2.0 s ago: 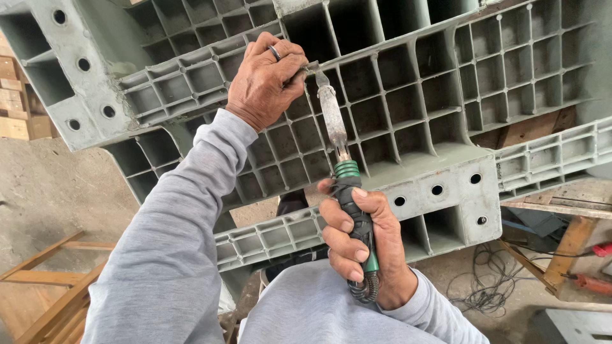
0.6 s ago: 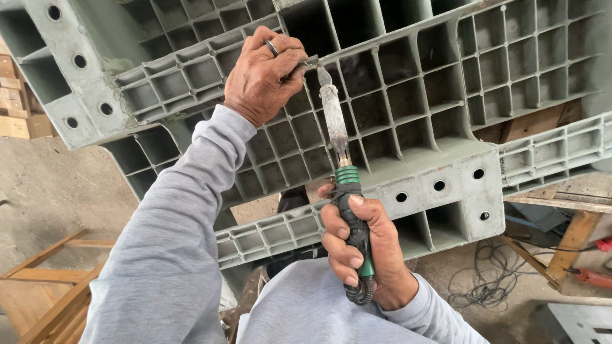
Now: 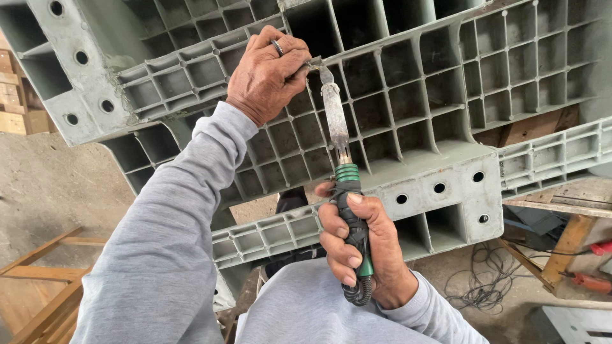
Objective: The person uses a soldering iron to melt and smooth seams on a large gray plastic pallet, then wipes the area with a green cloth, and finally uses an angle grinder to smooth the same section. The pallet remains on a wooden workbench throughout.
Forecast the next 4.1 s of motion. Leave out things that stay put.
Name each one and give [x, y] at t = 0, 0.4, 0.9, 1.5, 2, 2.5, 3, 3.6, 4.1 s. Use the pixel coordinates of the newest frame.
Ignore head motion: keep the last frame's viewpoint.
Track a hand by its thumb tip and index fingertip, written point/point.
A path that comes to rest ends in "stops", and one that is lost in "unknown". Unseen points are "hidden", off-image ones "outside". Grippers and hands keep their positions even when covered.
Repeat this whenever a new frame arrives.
left hand: [304, 71]/[308, 59] [303, 72]/[308, 59] [303, 71]/[309, 58] [305, 72]/[309, 59] [305, 67]/[308, 55] [306, 53]/[306, 50] stops

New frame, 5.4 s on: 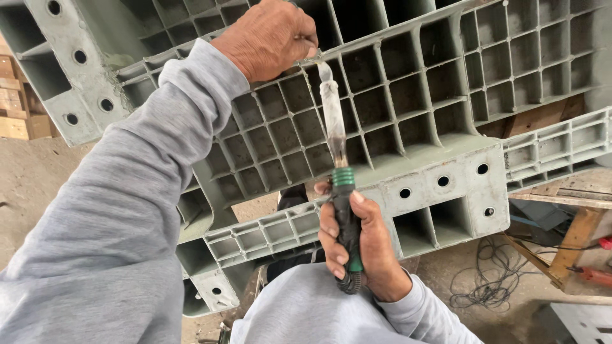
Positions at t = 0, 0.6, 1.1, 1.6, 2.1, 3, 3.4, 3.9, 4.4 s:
green-handled soldering iron: [343, 180] [335, 186] [330, 184] [330, 182] [332, 181] [331, 176] stops
small gray plastic strip: [310, 59] [320, 57] [320, 52] [318, 52] [321, 52] [320, 50] [322, 48] stops
left hand: [311, 49]/[310, 46] [321, 51]/[314, 48] [317, 49]/[314, 45] [316, 49]/[311, 45] [319, 52]/[315, 47] [323, 47]/[309, 43] [325, 45]/[314, 39] [328, 40]/[316, 38] [326, 38]/[314, 34]
right hand: [359, 188]/[318, 188] [351, 199]/[311, 196] [348, 198]/[307, 194] [347, 194]/[305, 190] [348, 193]/[306, 190] [348, 187]/[303, 185] [340, 191]/[302, 183] stops

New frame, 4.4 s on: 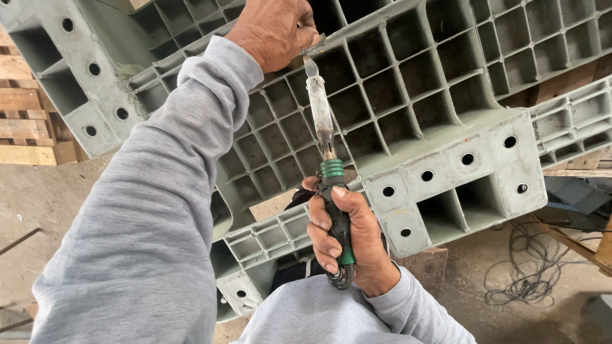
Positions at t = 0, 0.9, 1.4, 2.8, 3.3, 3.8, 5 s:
left hand: [320, 37]/[308, 34] [319, 44]/[307, 45] [314, 53]/[305, 50] [315, 51]/[305, 51] [316, 52]/[304, 51] [316, 51]/[305, 51] [304, 25]/[304, 32]

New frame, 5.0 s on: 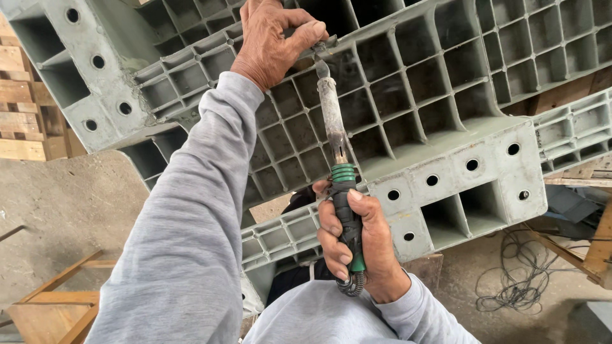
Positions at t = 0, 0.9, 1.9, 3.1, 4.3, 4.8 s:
green-handled soldering iron: [343, 177] [338, 174] [326, 170] [324, 168] [323, 167] [341, 177]
right hand: [357, 188]/[318, 187] [348, 185]/[310, 184] [333, 180]/[295, 180] [331, 175]/[294, 175] [331, 173]/[292, 173] [338, 204]/[324, 189]

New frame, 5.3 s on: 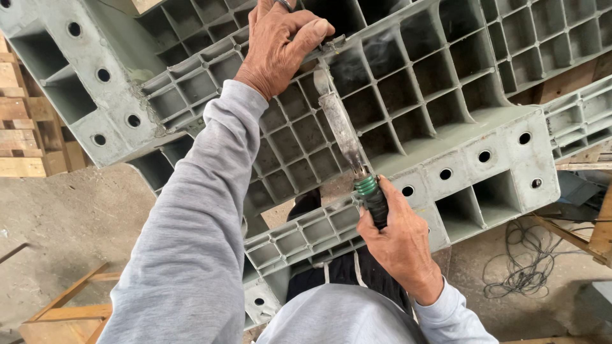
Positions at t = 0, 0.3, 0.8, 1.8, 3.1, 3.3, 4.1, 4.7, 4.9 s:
green-handled soldering iron: [361, 174] [366, 168] [368, 165] [364, 167] [329, 158] [324, 157] [304, 159] stops
left hand: [323, 29]/[325, 37] [324, 30]/[325, 40] [325, 32]/[327, 40] [319, 24]/[323, 34] [314, 34]/[330, 31] [309, 34]/[329, 27] [307, 43]/[326, 37] stops
right hand: [363, 209]/[382, 176] [367, 201]/[386, 168] [369, 197]/[387, 164] [384, 183]/[349, 183] [336, 178]/[305, 166] [328, 178]/[303, 168] [293, 179]/[291, 176] [289, 171]/[290, 172] [309, 169]/[291, 165]

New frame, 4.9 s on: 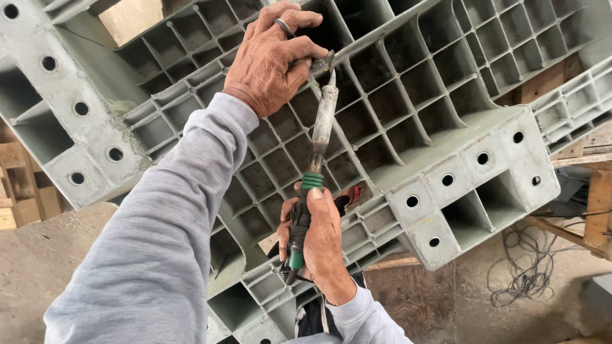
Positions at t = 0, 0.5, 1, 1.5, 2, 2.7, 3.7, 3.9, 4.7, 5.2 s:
green-handled soldering iron: [313, 178] [313, 178] [318, 180] [316, 181] [328, 178] [331, 178] [324, 171] stops
small gray plastic strip: [320, 63] [322, 63] [321, 61] [321, 62] [326, 58] [330, 57] [327, 55] [328, 54] stops
left hand: [302, 64]/[319, 57] [304, 64]/[320, 57] [302, 63]/[320, 56] [299, 65]/[321, 57] [324, 66]/[322, 58] [328, 59]/[323, 55] [326, 55]/[320, 53] stops
right hand: [318, 189]/[298, 188] [320, 192]/[295, 188] [328, 194]/[298, 194] [320, 194]/[297, 194] [330, 191]/[310, 193] [342, 190]/[316, 191] [339, 182]/[310, 179] [340, 179]/[311, 176] [342, 187]/[313, 184] [340, 185]/[311, 184]

